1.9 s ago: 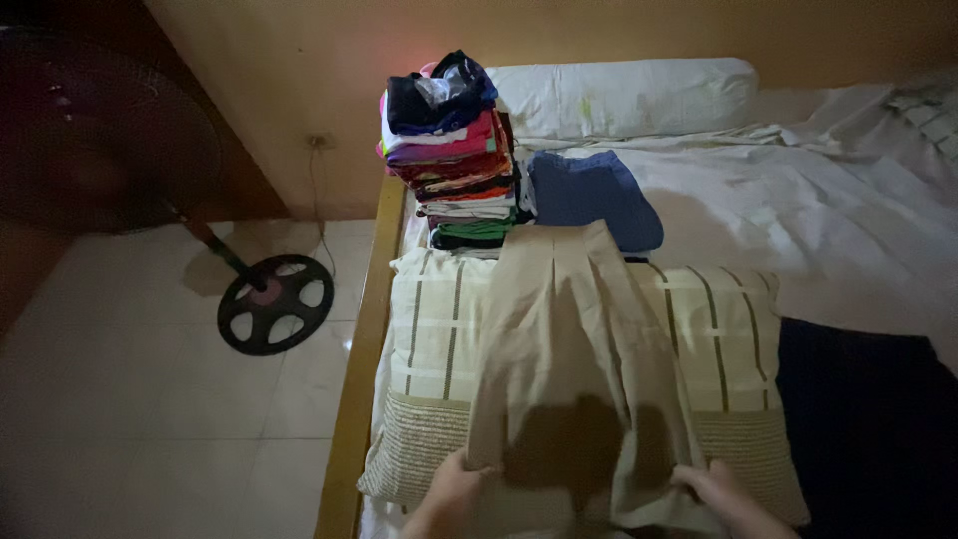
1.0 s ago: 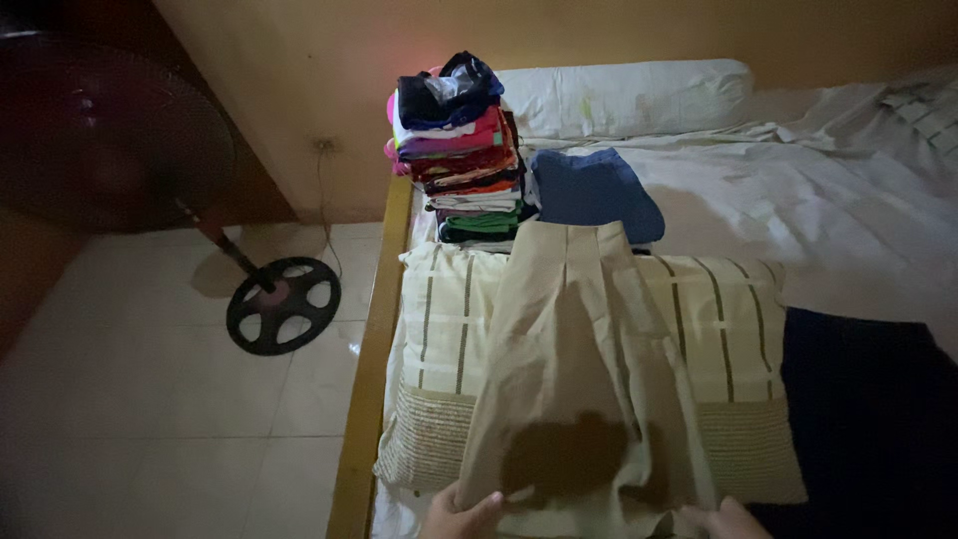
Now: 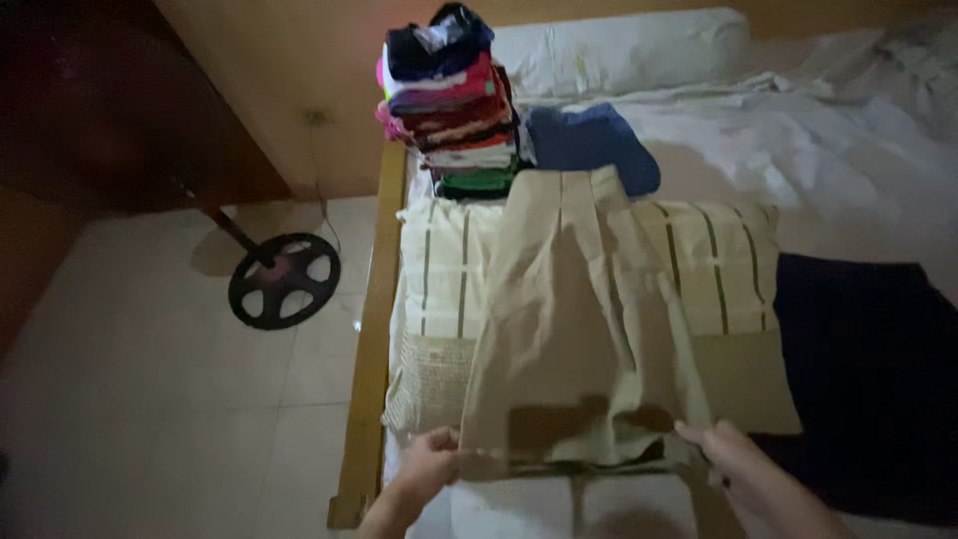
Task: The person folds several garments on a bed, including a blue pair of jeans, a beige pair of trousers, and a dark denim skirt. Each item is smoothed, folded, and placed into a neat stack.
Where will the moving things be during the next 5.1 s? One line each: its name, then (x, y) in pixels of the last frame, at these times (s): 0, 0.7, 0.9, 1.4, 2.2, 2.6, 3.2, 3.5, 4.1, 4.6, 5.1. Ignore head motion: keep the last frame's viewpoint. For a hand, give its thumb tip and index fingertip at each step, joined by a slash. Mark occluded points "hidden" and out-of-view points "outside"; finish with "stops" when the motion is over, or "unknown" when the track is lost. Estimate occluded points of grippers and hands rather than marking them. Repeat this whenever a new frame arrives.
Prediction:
left hand: (480, 451)/(471, 454) (473, 448)/(451, 457) (470, 462)/(468, 458) (448, 455)/(438, 456) (462, 479)/(464, 457) (467, 462)/(460, 471) (468, 453)/(458, 442) (472, 464)/(465, 454) (463, 452)/(463, 447) (485, 426)/(471, 412) (509, 371)/(483, 341)
right hand: (680, 424)/(704, 443) (675, 423)/(678, 441) (683, 422)/(684, 437) (697, 422)/(699, 439) (692, 438)/(705, 446) (685, 463)/(703, 459) (701, 479)/(711, 470) (710, 475)/(752, 451) (726, 470)/(745, 449) (704, 413)/(724, 385) (692, 345)/(720, 325)

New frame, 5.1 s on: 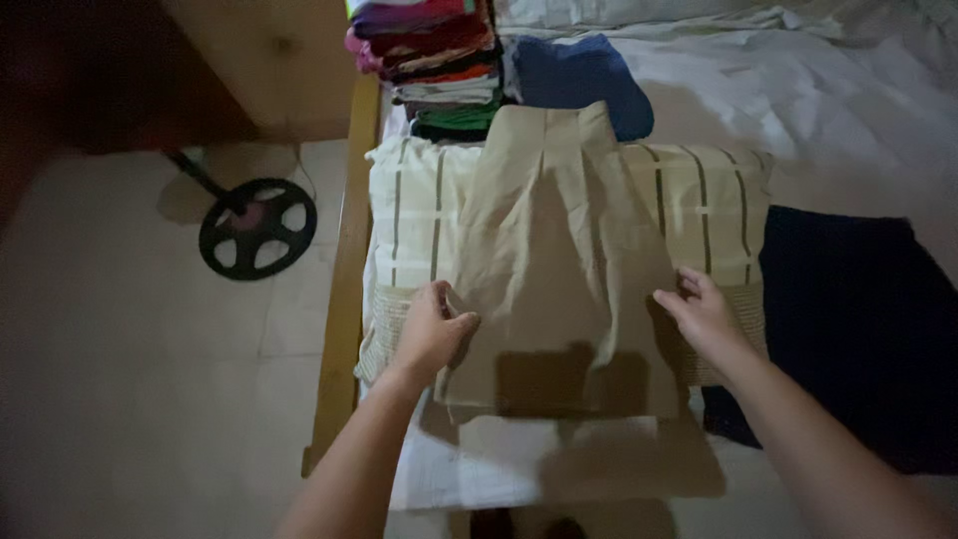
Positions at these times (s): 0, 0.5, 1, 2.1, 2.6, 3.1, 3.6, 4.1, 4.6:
beige pleated garment: (558, 266) (547, 270) (543, 251) (550, 33) (557, 109) (547, 188) (552, 235) (553, 220) (550, 195)
left hand: (471, 318)/(446, 288) (469, 273)/(439, 261) (481, 238)/(479, 250) outside (460, 84)/(462, 83) (466, 248)/(458, 236) (475, 323)/(466, 306) (517, 251)/(498, 260) (497, 179)/(490, 171)
right hand: (661, 295)/(690, 275) (633, 256)/(657, 250) (597, 236)/(602, 251) outside (647, 104)/(650, 85) (652, 247)/(669, 256) (630, 326)/(644, 316) (602, 251)/(637, 245) (597, 171)/(609, 161)

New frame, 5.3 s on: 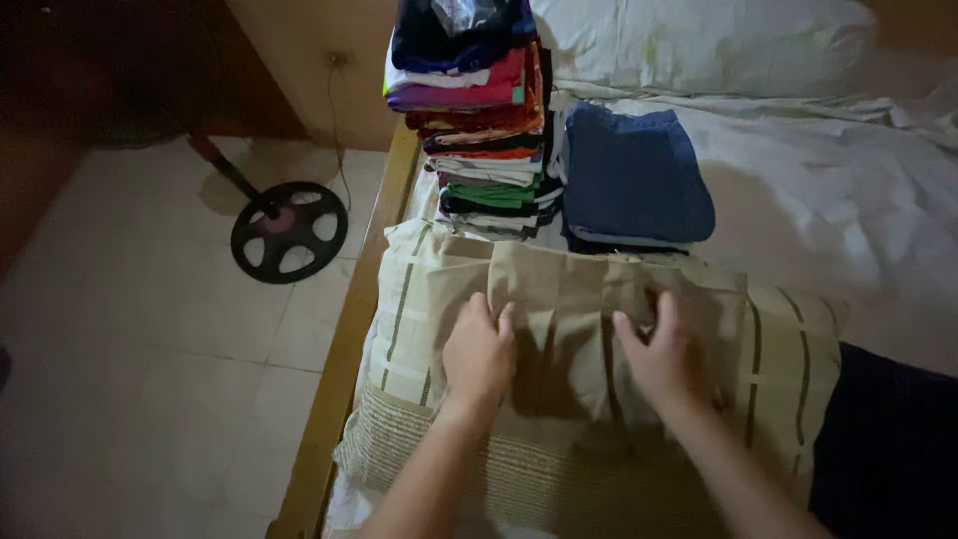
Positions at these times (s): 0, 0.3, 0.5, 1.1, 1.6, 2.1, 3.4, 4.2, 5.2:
beige pleated garment: (581, 341) (584, 346) (579, 348) (570, 342) (586, 318) (643, 271) (655, 119) (639, 152) (657, 165)
left hand: (509, 306)/(490, 311) (479, 298)/(412, 296) (451, 283)/(413, 298) (513, 302)/(494, 284) (529, 263)/(528, 253) (585, 197)/(587, 187) (639, 103)/(661, 57) (637, 226)/(634, 206) (857, 298)/(814, 280)
right hand: (620, 318)/(645, 313) (709, 320)/(764, 313) (698, 322)/(752, 340) (622, 345)/(638, 351) (679, 332)/(661, 338) (731, 298)/(693, 300) (652, 169)/(639, 166) (683, 243)/(662, 246) outside

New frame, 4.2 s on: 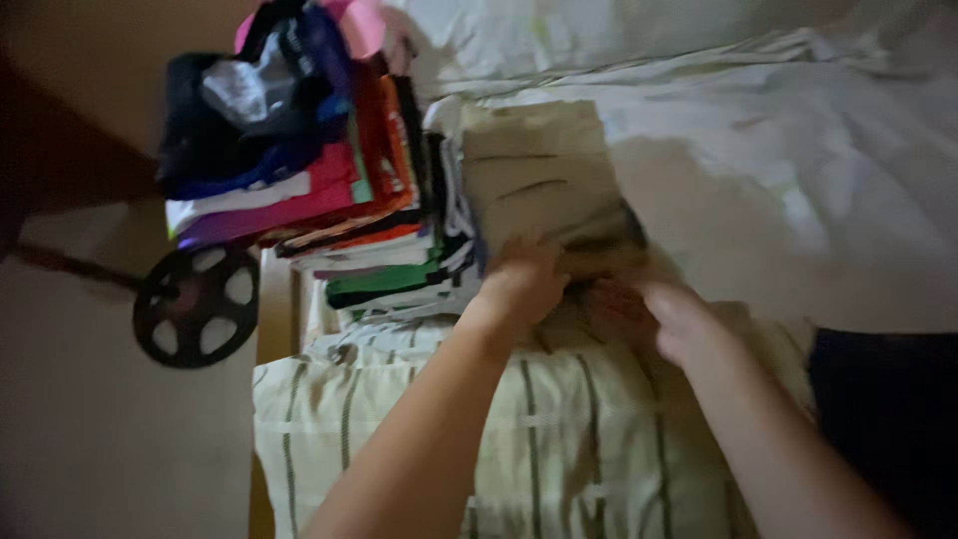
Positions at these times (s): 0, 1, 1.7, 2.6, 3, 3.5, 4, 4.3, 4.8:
dark denim skirt: (891, 419) (891, 419) (877, 479) (795, 440) (807, 439) (817, 440) (858, 439) (895, 438) (805, 336)
left hand: (569, 273)/(561, 245) (841, 342)/(785, 304) (851, 352)/(773, 336) (768, 406)/(716, 383) (792, 402)/(738, 389) (861, 395)/(835, 397) outside outside outside
right hand: (627, 275)/(606, 278) outside outside outside (950, 403)/(948, 378) (938, 415)/(938, 391) outside outside outside

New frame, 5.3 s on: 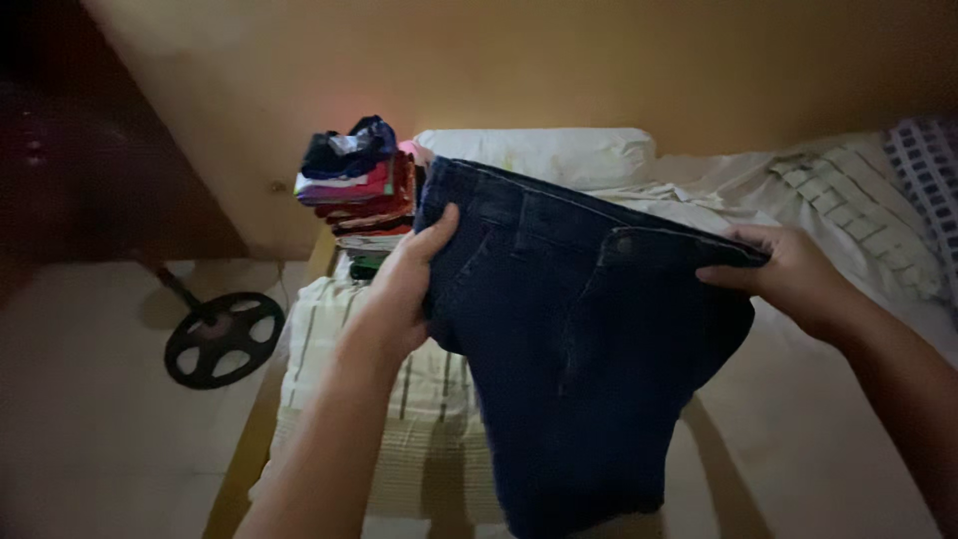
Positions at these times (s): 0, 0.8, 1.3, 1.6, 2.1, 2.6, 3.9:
dark denim skirt: (576, 337) (478, 472) (446, 414) (453, 385) (462, 378) (465, 391) (448, 414)
left hand: (453, 205)/(490, 220) (243, 335)/(304, 352) (311, 313)/(328, 334) (347, 282)/(359, 288) (366, 278)/(375, 289) (358, 318)/(352, 322) (308, 476)/(302, 454)
right hand: (702, 276)/(707, 265) (661, 341)/(627, 284) (578, 311)/(574, 297) (551, 289)/(554, 274) (534, 270)/(534, 250) (547, 297)/(577, 276) (579, 458)/(606, 421)

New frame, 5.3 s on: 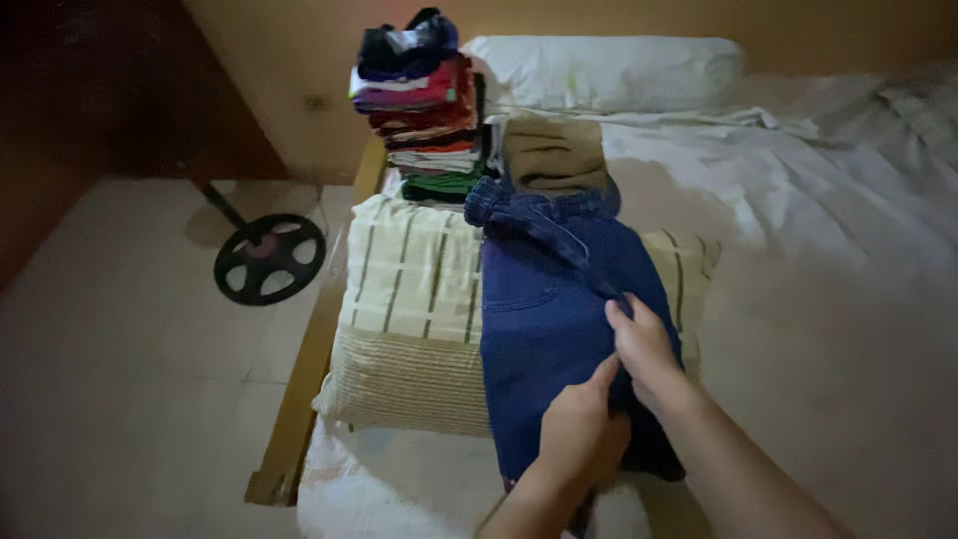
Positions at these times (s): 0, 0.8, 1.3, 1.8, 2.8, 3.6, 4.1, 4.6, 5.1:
dark denim skirt: (569, 337) (583, 340) (581, 334) (586, 322) (586, 294) (584, 269) (594, 278) (585, 290) (573, 292)
left hand: (612, 413)/(619, 355) (560, 347)/(546, 301) (533, 302)/(533, 262) (526, 270)/(528, 236) (517, 193)/(518, 195) (527, 195)/(530, 187) (542, 178)/(540, 186) (557, 195)/(515, 194) (550, 218)/(526, 221)
right hand: (612, 301)/(622, 293) (643, 330)/(657, 324) (585, 283)/(609, 258) (567, 243)/(578, 225) (626, 231)/(610, 242) (602, 179)/(594, 189) (632, 186)/(623, 207) (620, 222)/(623, 214) (615, 263)/(641, 260)

